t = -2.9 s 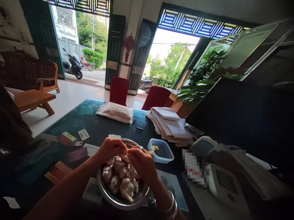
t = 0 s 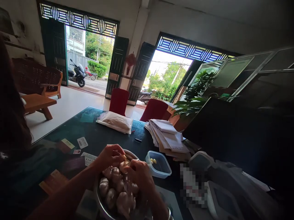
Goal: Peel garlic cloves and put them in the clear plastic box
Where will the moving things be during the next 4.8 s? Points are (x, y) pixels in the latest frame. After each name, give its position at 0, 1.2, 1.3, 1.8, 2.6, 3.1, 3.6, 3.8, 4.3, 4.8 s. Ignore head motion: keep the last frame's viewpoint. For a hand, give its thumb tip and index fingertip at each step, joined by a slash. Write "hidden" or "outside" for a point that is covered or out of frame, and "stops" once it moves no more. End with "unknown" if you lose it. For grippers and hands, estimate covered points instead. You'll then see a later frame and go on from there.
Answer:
garlic clove: (125, 156) (125, 158) (125, 158) (129, 158) (145, 162) (154, 165) stops
left hand: (125, 159)/(124, 155) (125, 155)/(126, 159) (125, 155)/(125, 161) (125, 158)/(126, 157) (121, 154)/(122, 152) (118, 160)/(123, 155) (123, 167)/(126, 164) (122, 164)/(124, 167) stops
right hand: (129, 165)/(130, 173) (130, 159)/(129, 160) (127, 161)/(126, 158) (131, 157)/(129, 159) (151, 155)/(146, 151) (123, 167)/(126, 171) (128, 167)/(126, 171) (124, 169)/(124, 171) (126, 167)/(125, 170) (125, 166)/(126, 170)

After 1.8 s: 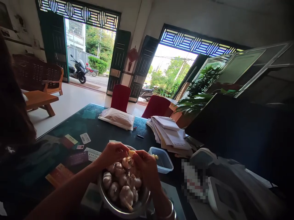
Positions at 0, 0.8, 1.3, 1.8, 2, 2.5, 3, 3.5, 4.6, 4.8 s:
garlic clove: (131, 153) (147, 158) (157, 161) stops
left hand: (128, 154)/(129, 152) (124, 150)/(124, 148) (121, 155)/(126, 151) (125, 162)/(129, 160) (125, 159)/(127, 162) (125, 161)/(126, 162) (123, 160)/(125, 162) (125, 162)/(126, 162) (130, 159)/(131, 159) (128, 157)/(130, 159)
right hand: (134, 153)/(132, 154) (153, 151)/(149, 147) (126, 163)/(129, 166) (131, 162)/(129, 166) (127, 164)/(127, 166) (129, 163)/(128, 165) (128, 161)/(129, 165) (136, 156)/(135, 159) (130, 156)/(131, 156) (130, 157)/(131, 156)

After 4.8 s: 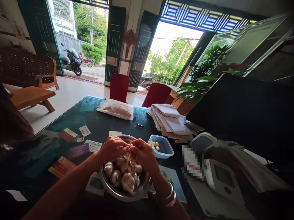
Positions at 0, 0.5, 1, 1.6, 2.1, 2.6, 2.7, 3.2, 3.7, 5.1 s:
garlic clove: (129, 146) (129, 147) (129, 147) (129, 146) (134, 142) (130, 145) stops
left hand: (128, 147)/(130, 149) (128, 146)/(128, 151) (127, 144)/(128, 149) (125, 145)/(126, 147) (122, 141)/(121, 144) (126, 146)/(131, 141) (128, 148)/(133, 142) (129, 148)/(127, 145) (129, 150)/(127, 147) (127, 147)/(127, 146)
right hand: (130, 147)/(131, 146) (129, 148)/(132, 149) (130, 147)/(131, 148) (130, 147)/(130, 148) (136, 141)/(133, 140) (132, 146)/(128, 142) (130, 146)/(128, 142) (131, 146)/(128, 147) (132, 146)/(129, 148) (131, 146)/(128, 146)

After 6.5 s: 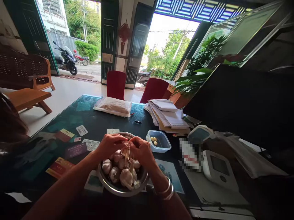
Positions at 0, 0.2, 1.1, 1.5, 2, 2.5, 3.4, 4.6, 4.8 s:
garlic clove: (128, 142) (124, 139) (122, 142) (122, 142) (124, 142) stops
left hand: (126, 145)/(128, 142) (123, 142)/(126, 139) (123, 145)/(129, 132) (123, 145)/(128, 126) (127, 144)/(131, 137) (126, 144)/(130, 140) (126, 146)/(128, 145) (124, 143)/(129, 140) (125, 145)/(129, 143)
right hand: (130, 142)/(129, 146) (137, 140)/(135, 143) (126, 144)/(121, 140) (125, 143)/(123, 141) (127, 142)/(126, 142) (128, 142)/(125, 142) (129, 142)/(127, 144) (127, 142)/(125, 142) (128, 142)/(125, 143)

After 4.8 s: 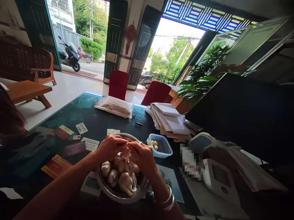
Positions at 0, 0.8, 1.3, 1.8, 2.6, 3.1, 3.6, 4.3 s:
left hand: (126, 147)/(130, 145) (125, 147)/(130, 146) (125, 144)/(129, 141) (126, 145)/(131, 141) (126, 147)/(127, 151) (126, 145)/(127, 147) stops
right hand: (130, 145)/(126, 146) (133, 146)/(130, 148) (138, 145)/(136, 148) (135, 146)/(131, 149) (131, 146)/(128, 149) (130, 146)/(127, 148) (130, 148)/(127, 151) (134, 144)/(133, 147)

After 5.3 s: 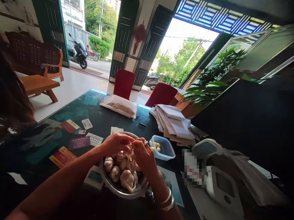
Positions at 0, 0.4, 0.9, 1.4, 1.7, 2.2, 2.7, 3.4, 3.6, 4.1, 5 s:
left hand: (130, 149)/(135, 142) (131, 151)/(137, 139) (130, 148)/(134, 142) (129, 145)/(133, 136) (129, 144)/(132, 137) (131, 151)/(135, 143) (131, 147)/(131, 142) (131, 150)/(133, 144) (131, 151)/(133, 144) (129, 145)/(132, 142) (132, 150)/(133, 145)
right hand: (135, 144)/(132, 146) (137, 142)/(133, 146) (143, 140)/(139, 142) (138, 147)/(133, 146) (133, 144)/(130, 141) (138, 143)/(136, 145) (139, 150)/(137, 153) (134, 145)/(131, 147) (135, 145)/(132, 147) (139, 146)/(139, 150) (133, 146)/(130, 147)

